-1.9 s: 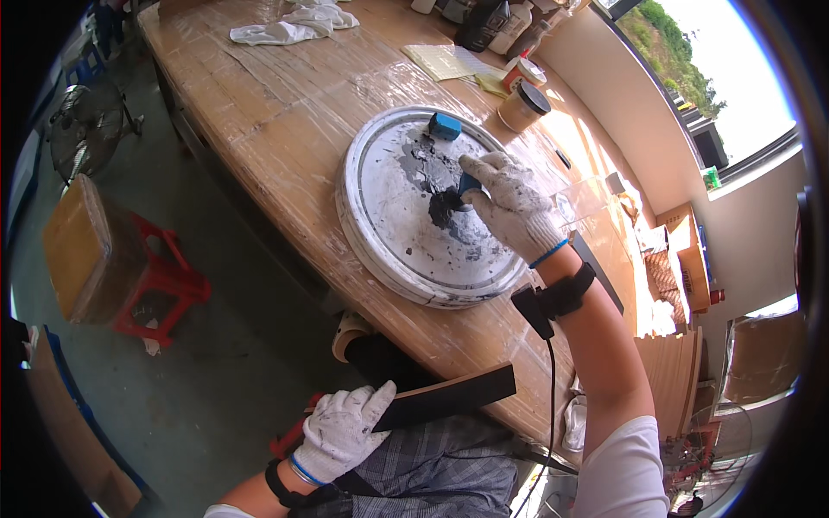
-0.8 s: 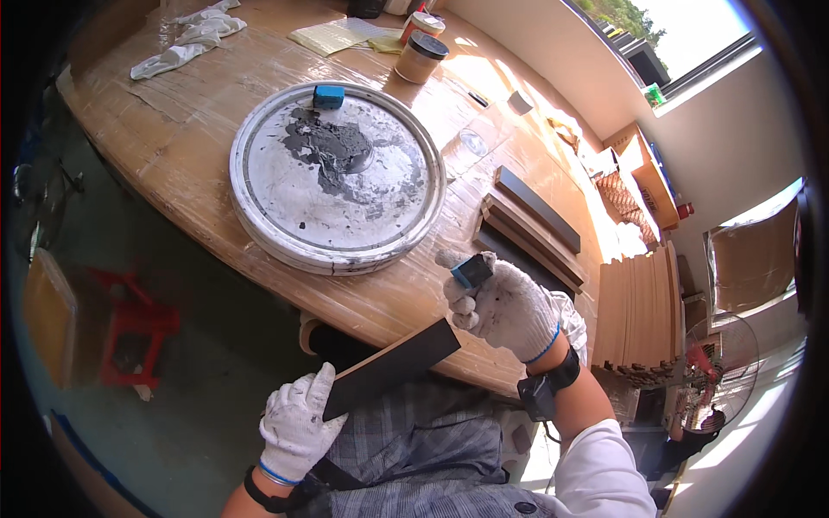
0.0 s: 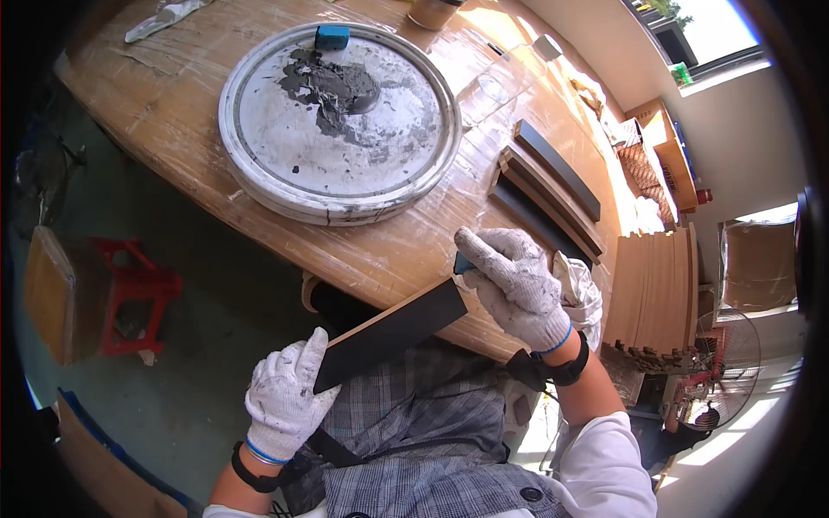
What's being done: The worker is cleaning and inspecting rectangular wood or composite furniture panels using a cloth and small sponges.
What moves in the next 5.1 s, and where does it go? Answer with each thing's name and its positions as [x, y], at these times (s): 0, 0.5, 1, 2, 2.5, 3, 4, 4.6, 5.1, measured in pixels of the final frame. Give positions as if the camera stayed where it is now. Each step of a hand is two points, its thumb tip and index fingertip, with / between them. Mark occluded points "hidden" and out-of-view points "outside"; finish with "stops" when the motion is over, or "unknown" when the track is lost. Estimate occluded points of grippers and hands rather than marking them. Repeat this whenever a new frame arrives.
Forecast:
small blue sponge: [464, 263] [467, 258] [470, 257] [518, 248] [463, 217] [388, 179] stops
long black wooden panel: [389, 335] [388, 335] [390, 336] [222, 286] [173, 329] [194, 323] [649, 324] [704, 291] [694, 294]
left hand: [330, 396]/[318, 330] [330, 396]/[318, 329] [333, 400]/[319, 331] [233, 376]/[261, 326] [153, 359]/[205, 332] [234, 393]/[262, 327] [434, 442]/[412, 363] [413, 409]/[392, 341] [395, 392]/[375, 341]
right hand: [473, 278]/[456, 235] [474, 278]/[464, 234] [457, 280]/[476, 238] [529, 260]/[540, 223] [379, 196]/[391, 132] [354, 388]/[344, 308] [603, 420]/[643, 387] [696, 307]/[703, 299] [685, 313]/[689, 306]

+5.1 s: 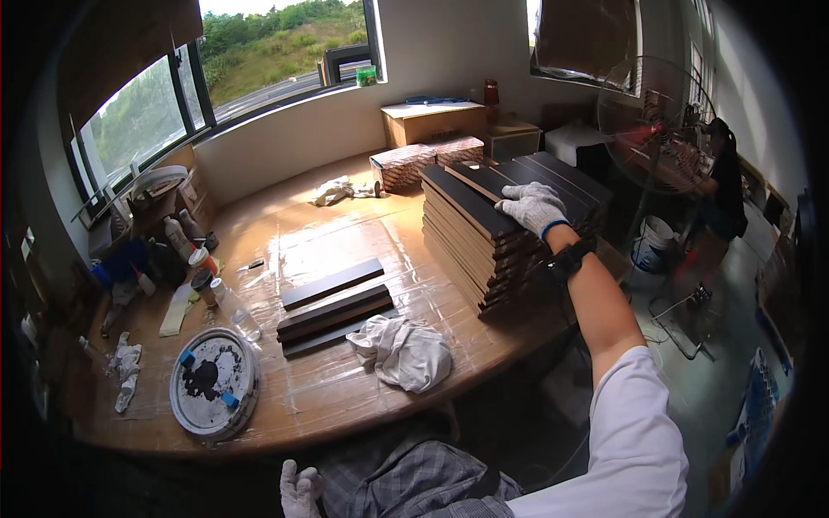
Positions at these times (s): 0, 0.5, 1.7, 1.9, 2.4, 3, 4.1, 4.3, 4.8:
long black wooden panel: [490, 185] [462, 189] hidden hidden hidden hidden hidden hidden hidden
long black wooden panel: [333, 284] [333, 284] [348, 267] [332, 261] [316, 443] [329, 449] [330, 455] [336, 452] [312, 452]
crumpled white cloth: [404, 352] [404, 352] [404, 352] [404, 352] [404, 352] [413, 351] [375, 369] [399, 347] [401, 334]
left hand: [306, 480]/[291, 464] [314, 479]/[296, 462] [303, 485]/[288, 475] [299, 481]/[284, 468] [332, 479]/[271, 447] [343, 478]/[301, 456] [341, 516]/[272, 495] outside/[279, 498] [301, 512]/[273, 490]
right hand: [499, 206]/[507, 192] [470, 194]/[477, 178] [370, 264]/[355, 251] [367, 258]/[347, 243] [357, 416]/[303, 408] [402, 350]/[379, 300] [380, 364]/[362, 353] [388, 341]/[378, 325] [397, 327]/[389, 313]

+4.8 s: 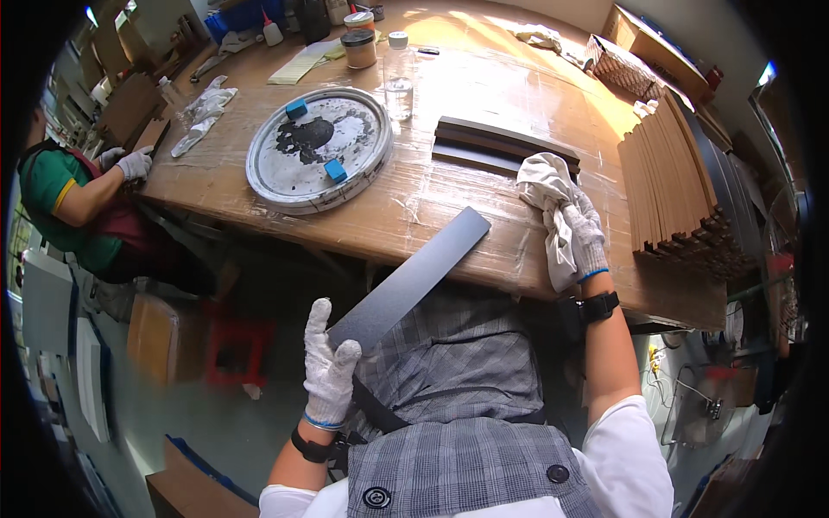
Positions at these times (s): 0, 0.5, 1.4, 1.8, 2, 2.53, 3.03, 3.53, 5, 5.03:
small blue sponge: [335, 170] [335, 170] [335, 170] [338, 169] [357, 177] [466, 221] [464, 211] [460, 207] [449, 212] [451, 210]
long black wooden panel: [408, 281] [430, 257] [412, 298] [408, 315] [416, 309] stops
crumpled white cloth: [552, 210] [384, 313] [544, 210] stops
left hand: [353, 353]/[325, 304] [390, 361]/[349, 310] [356, 360]/[344, 334] [361, 346]/[372, 335] [352, 346]/[365, 336] [337, 340]/[354, 333] stops
right hand: [562, 201]/[560, 182] [402, 339]/[374, 302] [451, 200]/[455, 166] [337, 182]/[362, 164] [367, 192]/[367, 174] [487, 230]/[468, 209] [473, 214]/[479, 202] [459, 218]/[466, 206] [456, 220]/[455, 205] [456, 220]/[455, 206]

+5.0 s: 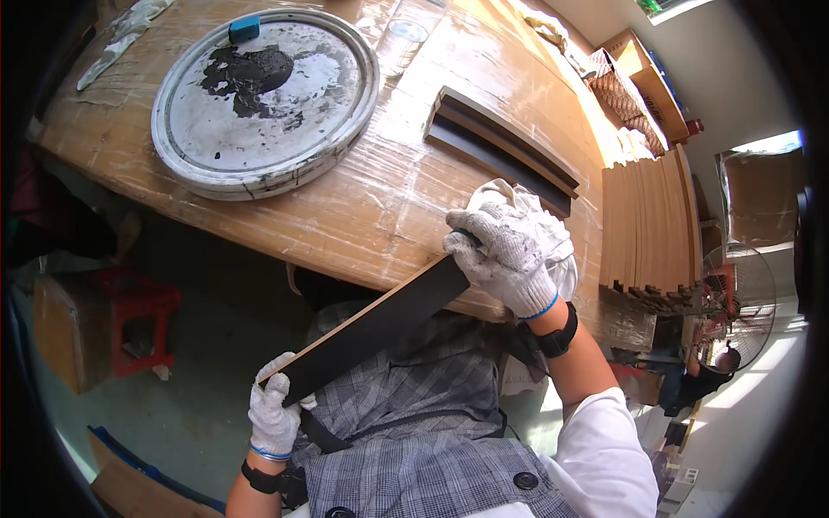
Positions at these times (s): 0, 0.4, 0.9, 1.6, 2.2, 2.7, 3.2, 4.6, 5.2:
small blue sponge: [466, 238] [474, 228] [469, 232] [466, 239] [497, 267] [468, 234] [402, 236] [347, 224] [359, 208]
long black wooden panel: [370, 329] [370, 329] [370, 327] [290, 321] [282, 323] [269, 317] [282, 305] [306, 325] [311, 323]
left hand: [276, 374]/[287, 356] [277, 375]/[287, 356] [277, 375]/[288, 356] [198, 394]/[213, 368] [192, 407]/[202, 376] [191, 401]/[204, 373] [235, 390]/[240, 366] [284, 406]/[296, 391] [286, 404]/[298, 389]
right hand: [454, 241]/[457, 222] [460, 227]/[466, 211] [459, 231]/[464, 214] [482, 225]/[464, 218] [523, 244]/[494, 242] [502, 207]/[464, 214] [430, 203]/[376, 211] [359, 238]/[347, 192] [365, 229]/[359, 178]

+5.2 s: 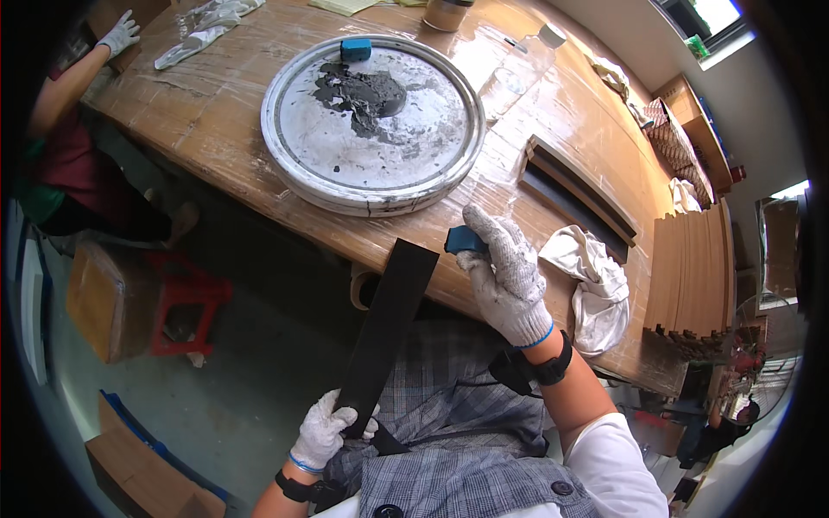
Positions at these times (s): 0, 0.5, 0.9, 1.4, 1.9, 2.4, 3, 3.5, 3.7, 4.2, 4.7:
small blue sponge: [464, 240] [465, 184] [423, 165] stops
long black wooden panel: [389, 337] [389, 335] [380, 333] [549, 271] [753, 294] [731, 270] hidden hidden hidden hidden hidden
long black wooden panel: [576, 211] [576, 211] [576, 211] [576, 211] [576, 211] [576, 211] [576, 211] [576, 211] [576, 211] [557, 218] [566, 295]
crumpled white cloth: [592, 285] [592, 285] [592, 285] [592, 285] [592, 285] [592, 285] [584, 290] [457, 447] [564, 356] [616, 274] [646, 323]
left hand: [353, 410]/[363, 397] [355, 408]/[365, 396] [354, 413]/[361, 395] [449, 393]/[465, 358] [472, 401]/[483, 358] [454, 393]/[462, 354] [474, 271]/[464, 212] [434, 323]/[403, 234] [447, 270]/[428, 201] [513, 214]/[479, 163] [473, 307]/[483, 234]
right hand: [465, 259]/[470, 214] [460, 209]/[466, 160] [428, 232]/[450, 169] [459, 390]/[529, 300] [746, 308]/[750, 297] [729, 276]/[724, 270] [571, 311]/[589, 253] [428, 443]/[388, 419] [591, 361]/[561, 315] [616, 275]/[617, 261] [658, 328]/[659, 304]

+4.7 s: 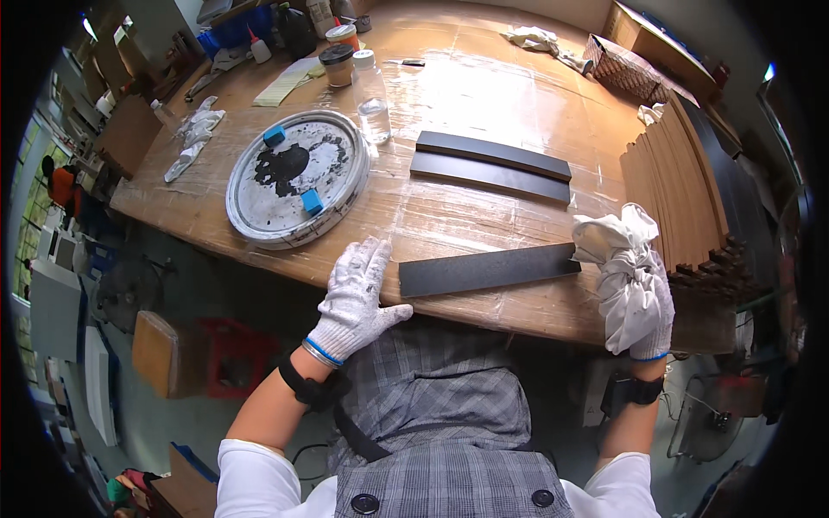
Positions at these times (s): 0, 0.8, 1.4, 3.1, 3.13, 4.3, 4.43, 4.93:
long black wooden panel: [488, 269] [449, 331] [437, 311] [424, 326] [419, 328] [734, 155] [721, 148] hidden
crumpled white cloth: [627, 275] [539, 258] [573, 269] stops
left hand: [400, 301]/[376, 237] [392, 404]/[357, 352] [367, 368]/[355, 343] [361, 398]/[323, 336] [359, 396]/[321, 337] [423, 397]/[416, 375] [418, 396]/[406, 371] [413, 383]/[401, 339]
right hand: [640, 275]/[636, 247] [555, 298]/[546, 255] [583, 267]/[582, 236] [513, 323]/[509, 298] [493, 341]/[485, 324] [725, 166]/[745, 161] [706, 153]/[726, 155] [655, 134]/[673, 106]

